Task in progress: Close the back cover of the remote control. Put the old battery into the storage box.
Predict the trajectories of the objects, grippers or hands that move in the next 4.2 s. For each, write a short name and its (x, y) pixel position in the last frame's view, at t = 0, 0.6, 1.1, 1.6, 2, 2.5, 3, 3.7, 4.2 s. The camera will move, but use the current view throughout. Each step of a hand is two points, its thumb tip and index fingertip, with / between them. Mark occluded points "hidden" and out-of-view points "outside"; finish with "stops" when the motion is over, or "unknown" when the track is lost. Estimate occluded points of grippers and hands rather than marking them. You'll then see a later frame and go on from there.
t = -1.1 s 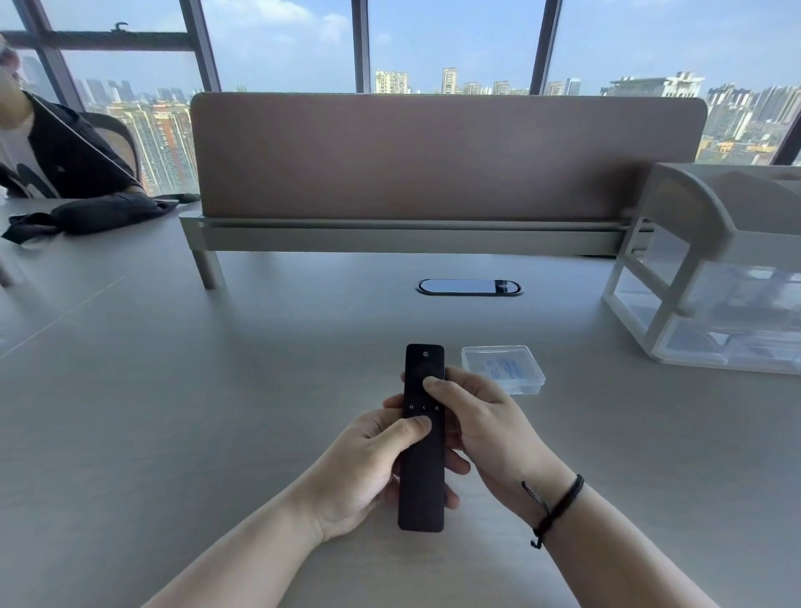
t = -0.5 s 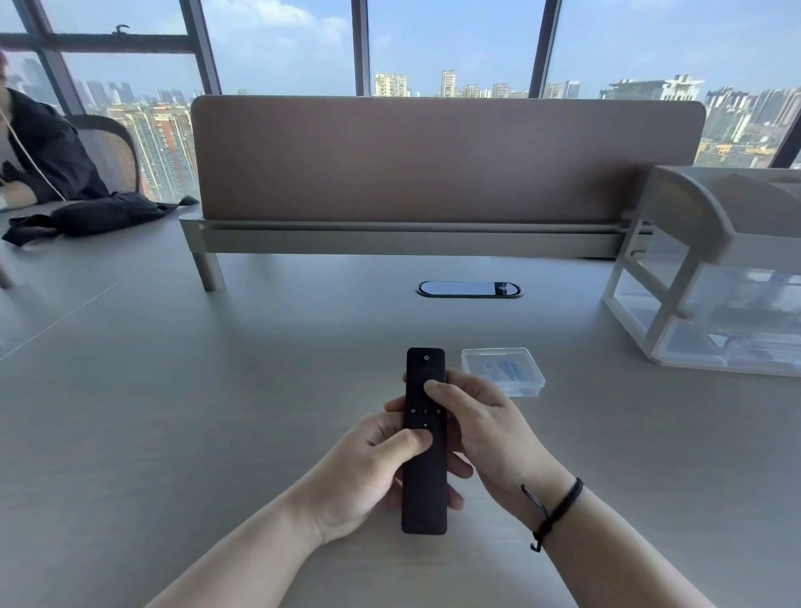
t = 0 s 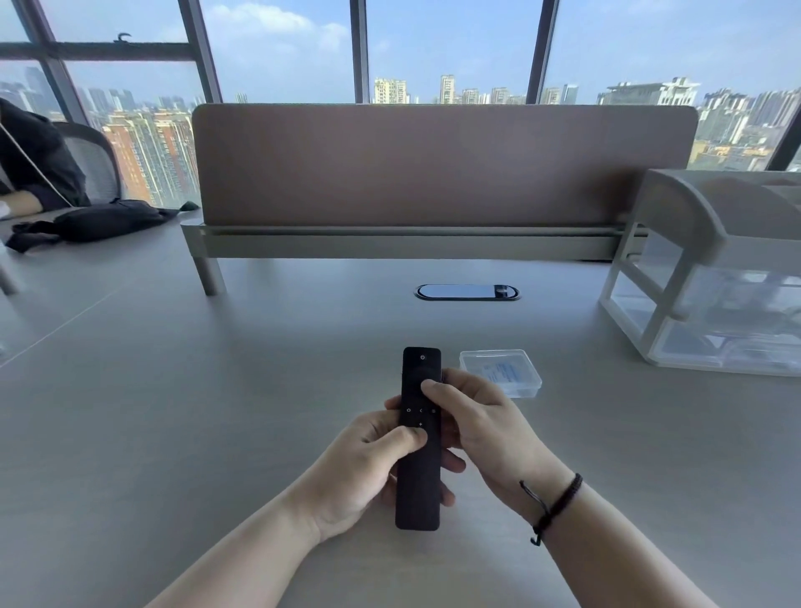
black remote control: (419, 439) (346, 427) (351, 425) (344, 439) stops
small clear plastic storage box: (501, 372) (501, 372) (490, 378) (443, 389) (440, 384) (442, 388) (441, 384) stops
left hand: (422, 427)/(454, 435) (356, 400)/(326, 358) (367, 395)/(357, 361) (405, 403)/(397, 360) (433, 413)/(425, 353) (434, 420)/(425, 338) (436, 414)/(413, 323) (430, 407)/(412, 334) (432, 407)/(413, 328)
right hand: (427, 382)/(405, 397) (451, 384)/(451, 385) (476, 413)/(478, 362) (443, 425)/(443, 392) (440, 413)/(448, 386) (442, 362)/(447, 354) (451, 310)/(463, 321) (384, 452)/(415, 436) (414, 447)/(439, 460)

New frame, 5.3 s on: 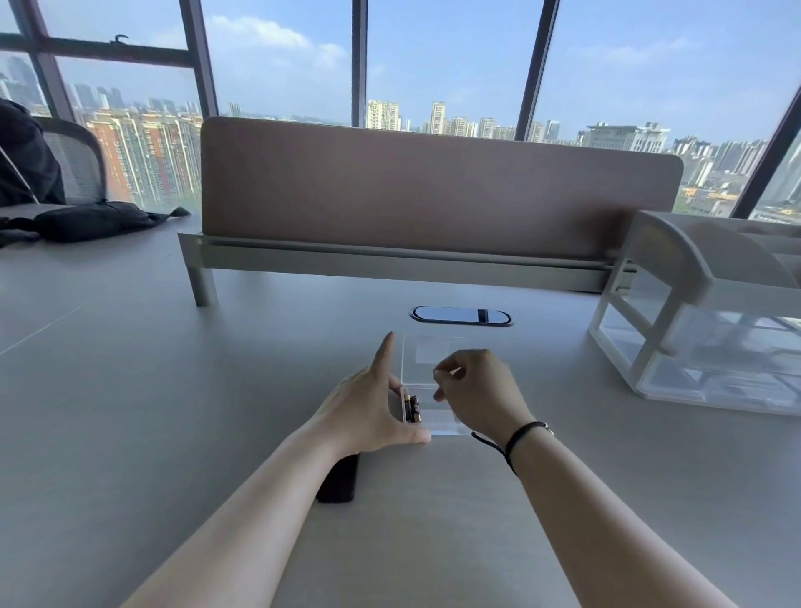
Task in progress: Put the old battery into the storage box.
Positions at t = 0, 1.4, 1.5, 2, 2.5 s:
black remote control: (342, 461) (342, 461) (342, 461) (343, 443) (381, 457)
pair of black and gold batteries: (412, 409) (416, 406) (416, 406) (425, 409) (428, 411)
left hand: (435, 436)/(396, 329) (438, 424)/(411, 396) (437, 423)/(411, 396) (352, 435)/(356, 402) (391, 443)/(376, 421)
right hand: (444, 374)/(435, 380) (438, 412)/(440, 395) (439, 412)/(440, 395) (450, 409)/(446, 390) (483, 409)/(487, 378)

